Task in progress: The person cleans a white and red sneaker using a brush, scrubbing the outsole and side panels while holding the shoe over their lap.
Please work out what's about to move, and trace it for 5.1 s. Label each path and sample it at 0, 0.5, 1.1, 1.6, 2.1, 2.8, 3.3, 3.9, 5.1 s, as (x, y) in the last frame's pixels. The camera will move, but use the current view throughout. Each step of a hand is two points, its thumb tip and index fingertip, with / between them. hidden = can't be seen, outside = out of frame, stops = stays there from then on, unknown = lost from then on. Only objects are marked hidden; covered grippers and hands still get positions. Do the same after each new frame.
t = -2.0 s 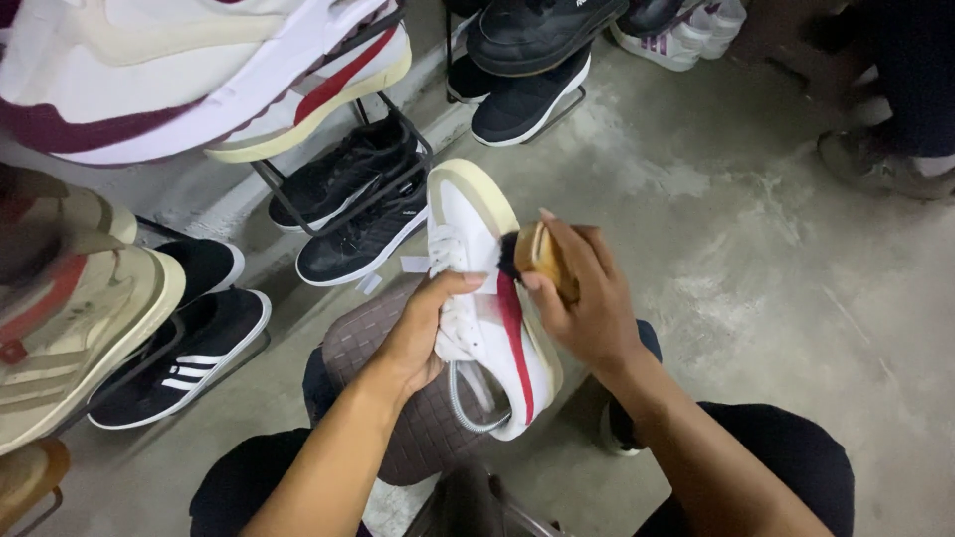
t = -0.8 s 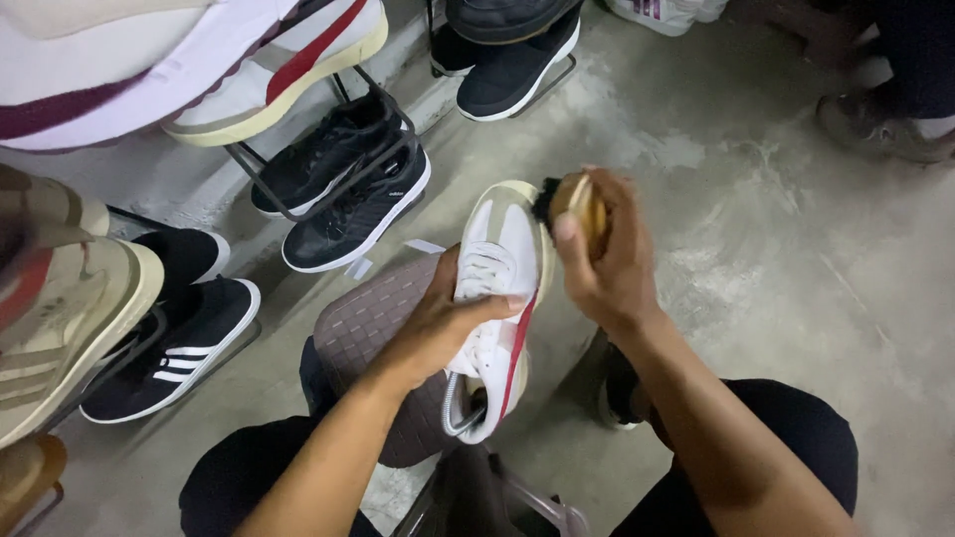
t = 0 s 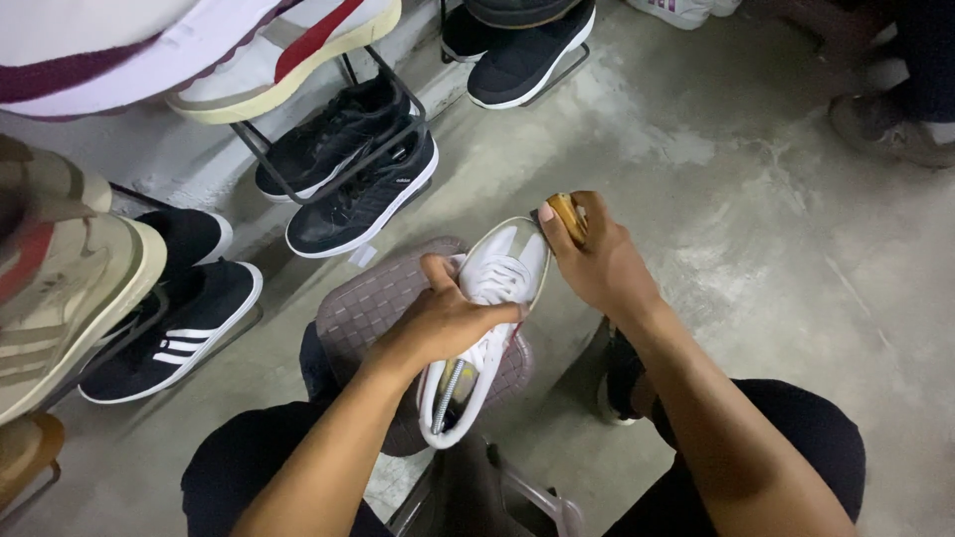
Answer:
white sneaker with red stripe: (480, 325) (486, 309) (503, 291) (490, 271) (495, 289) (482, 286) (479, 301) (487, 297) (492, 300)
wooden shoe brush with black bristles: (561, 219) (566, 209) (574, 218) (572, 204) (577, 215) (564, 197) (523, 250) (560, 200) (573, 204)
left hand: (538, 314)/(455, 277) (523, 309)/(459, 226) (539, 298)/(452, 209) (490, 264)/(433, 169) (536, 293)/(470, 199) (530, 295)/(456, 200) (529, 311)/(476, 213) (538, 308)/(476, 207) (543, 321)/(484, 208)
right hand: (541, 211)/(562, 204) (548, 201)/(564, 189) (520, 218)/(573, 193) (508, 224)/(569, 181) (547, 203)/(568, 201) (538, 220)/(577, 159) (505, 274)/(519, 221) (539, 215)/(570, 165) (549, 212)/(579, 172)

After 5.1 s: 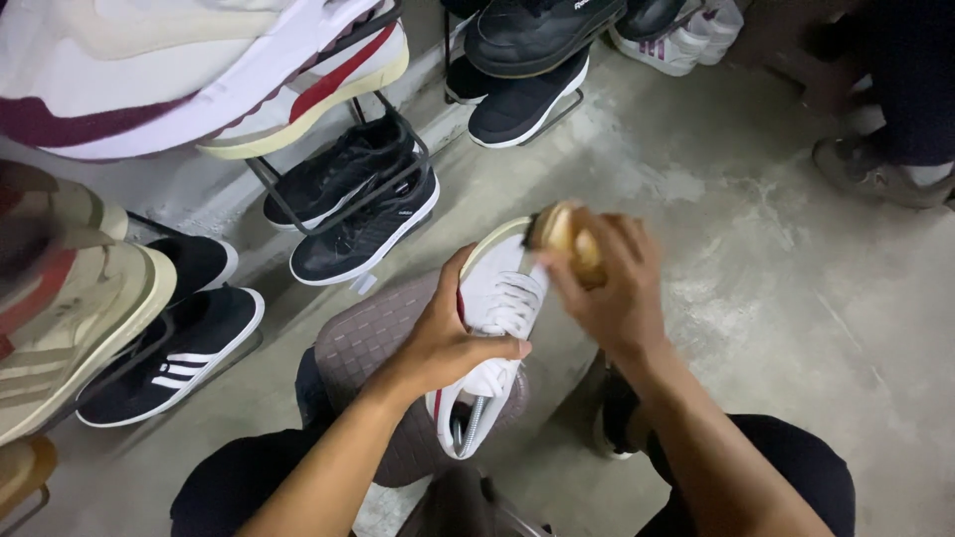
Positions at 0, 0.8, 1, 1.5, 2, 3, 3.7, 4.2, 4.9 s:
wooden shoe brush with black bristles: (564, 242) (545, 262) (573, 240) (581, 234) (549, 262) (563, 249) (538, 274) (587, 236) (554, 242)
left hand: (534, 352)/(481, 243) (540, 352)/(489, 247) (529, 348)/(479, 240) (529, 356)/(481, 247) (534, 353)/(486, 247) (535, 353)/(488, 249) (540, 357)/(490, 254) (532, 371)/(473, 262) (511, 343)/(462, 251)
right hand: (542, 249)/(570, 212) (524, 275)/(551, 236) (546, 251)/(581, 209) (551, 245)/(591, 203) (524, 276)/(552, 238) (538, 259)/(571, 226) (514, 292)/(533, 247) (561, 246)/(595, 203) (531, 263)/(556, 211)

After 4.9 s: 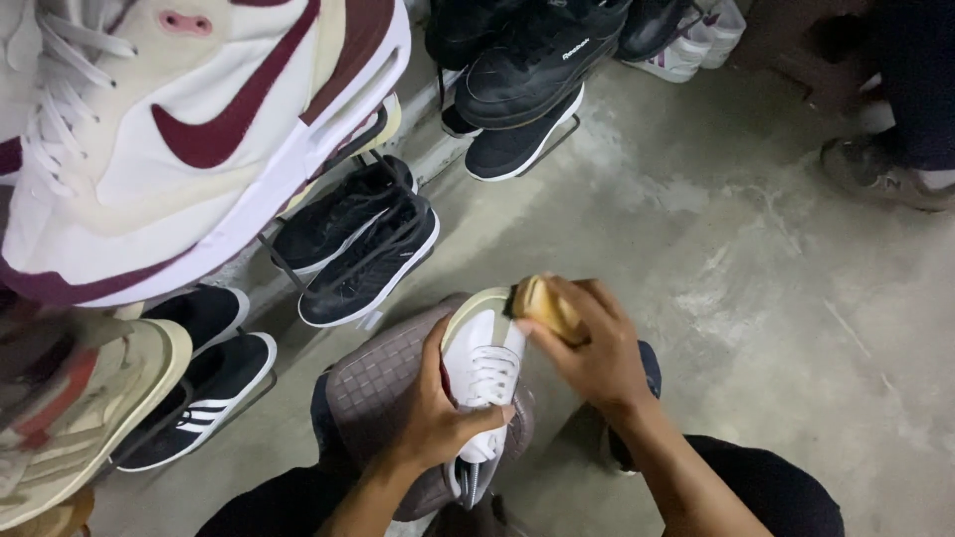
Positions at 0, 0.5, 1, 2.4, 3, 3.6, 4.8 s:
wooden shoe brush with black bristles: (545, 309) (543, 302) (527, 335) (513, 345) (535, 316) (535, 322) (551, 315)
left hand: (506, 412)/(458, 314) (514, 407)/(460, 313) (520, 418)/(469, 317) (507, 407)/(447, 316) (503, 406)/(444, 311) (495, 397)/(446, 308) (499, 396)/(511, 373)
right hand: (523, 330)/(546, 277) (519, 323)/(548, 269) (507, 366)/(529, 308) (500, 365)/(514, 318) (518, 332)/(542, 284) (518, 340)/(542, 292) (545, 329)/(565, 287)

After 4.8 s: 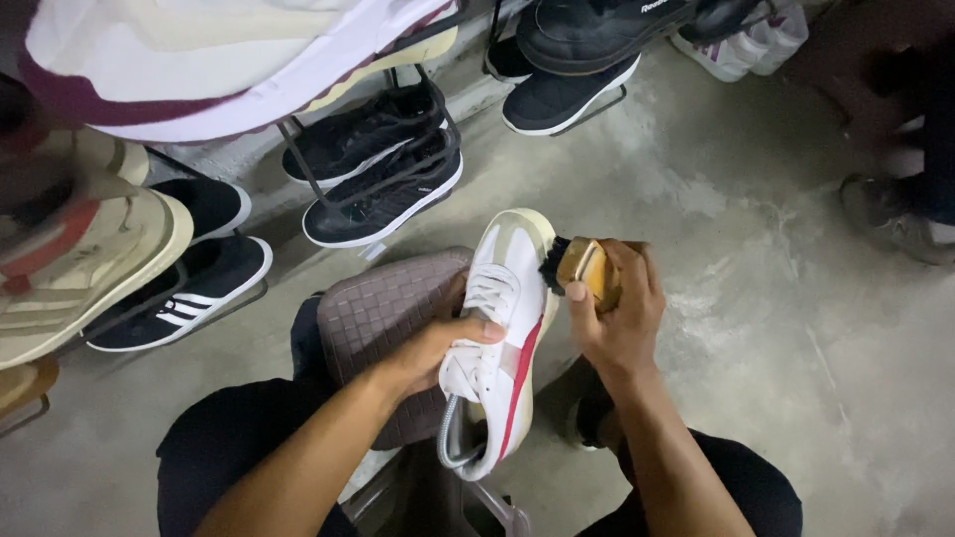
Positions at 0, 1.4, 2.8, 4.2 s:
white sneaker with red stripe: (497, 337) (494, 333) (489, 322) (477, 468)
wooden shoe brush with black bristles: (579, 270) (554, 280) (555, 291) (585, 414)
left hand: (508, 341)/(517, 324) (514, 342)/(486, 273) (518, 352)/(476, 264) (506, 513)/(457, 377)
right hand: (571, 282)/(597, 246) (537, 294)/(570, 258) (536, 307)/(563, 266) (563, 418)/(612, 388)

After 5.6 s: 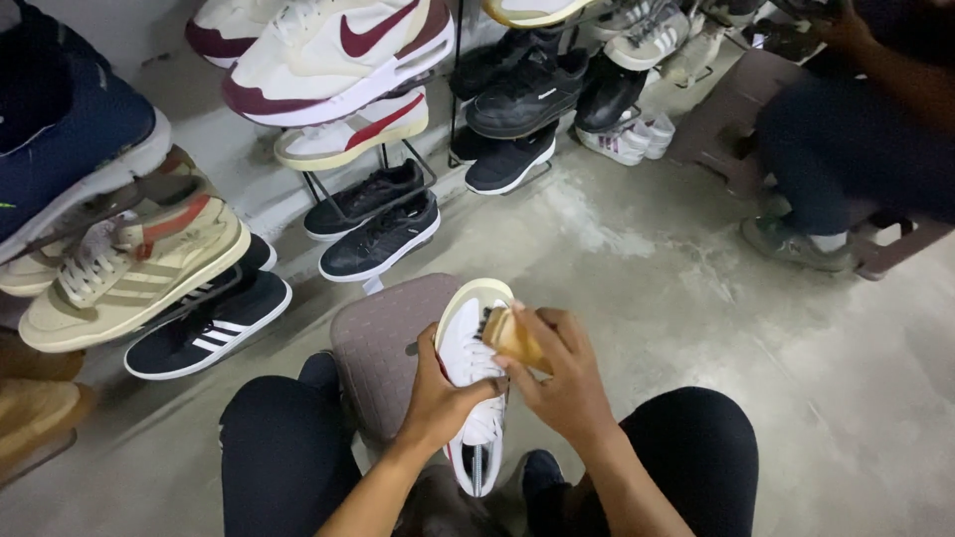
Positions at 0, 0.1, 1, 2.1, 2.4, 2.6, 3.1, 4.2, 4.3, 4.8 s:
white sneaker with red stripe: (475, 379) (473, 376) (463, 363) (461, 365) (458, 363) (462, 364) (461, 363) (470, 372) stops
wooden shoe brush with black bristles: (512, 336) (518, 323) (519, 308) (512, 314) (509, 318) (505, 328) (497, 338) (512, 331) (510, 334) (520, 319)
left hand: (502, 379)/(460, 325) (499, 376)/(452, 323) (499, 370)/(437, 316) (478, 359)/(442, 315) (476, 362)/(440, 316) (483, 361)/(445, 313) (482, 360)/(445, 315) (475, 364)/(456, 320) stops
right hand: (500, 358)/(517, 305) (508, 342)/(528, 294) (507, 325)/(533, 278) (506, 324)/(523, 285) (501, 329)/(519, 293) (497, 340)/(515, 300) (487, 349)/(507, 300) (526, 333)/(514, 319) (521, 339)/(515, 319) (536, 319)/(523, 308)

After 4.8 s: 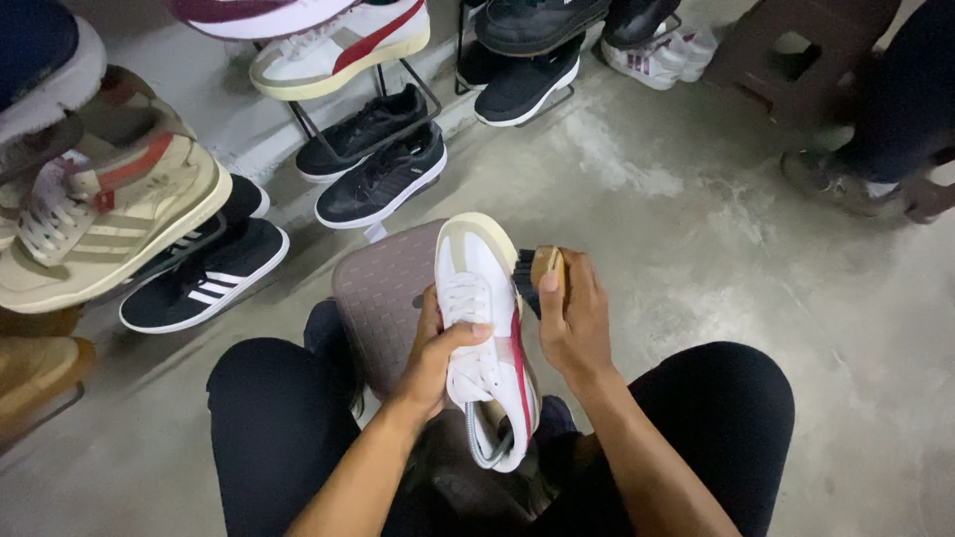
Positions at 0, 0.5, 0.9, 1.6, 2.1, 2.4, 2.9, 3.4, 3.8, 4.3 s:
wooden shoe brush with black bristles: (539, 277) (537, 279) (536, 282) (541, 277) (533, 297) (548, 280) (572, 281) (578, 274) (580, 269) (558, 286)
left hand: (485, 326)/(465, 277) (494, 326)/(464, 275) (501, 329)/(465, 277) (501, 332)/(463, 279) (499, 335)/(471, 280) (500, 341)/(472, 280) (528, 359)/(475, 277) (520, 368)/(474, 280) (509, 369)/(469, 276) (506, 364)/(468, 273)
right hand: (558, 279)/(542, 263) (549, 282)/(543, 263) (546, 281)/(538, 263) (545, 280)/(546, 259) (535, 307)/(535, 276) (571, 283)/(552, 274) (603, 287)/(566, 269) (614, 266)/(578, 273) (594, 254)/(580, 248) (544, 287)/(560, 263)

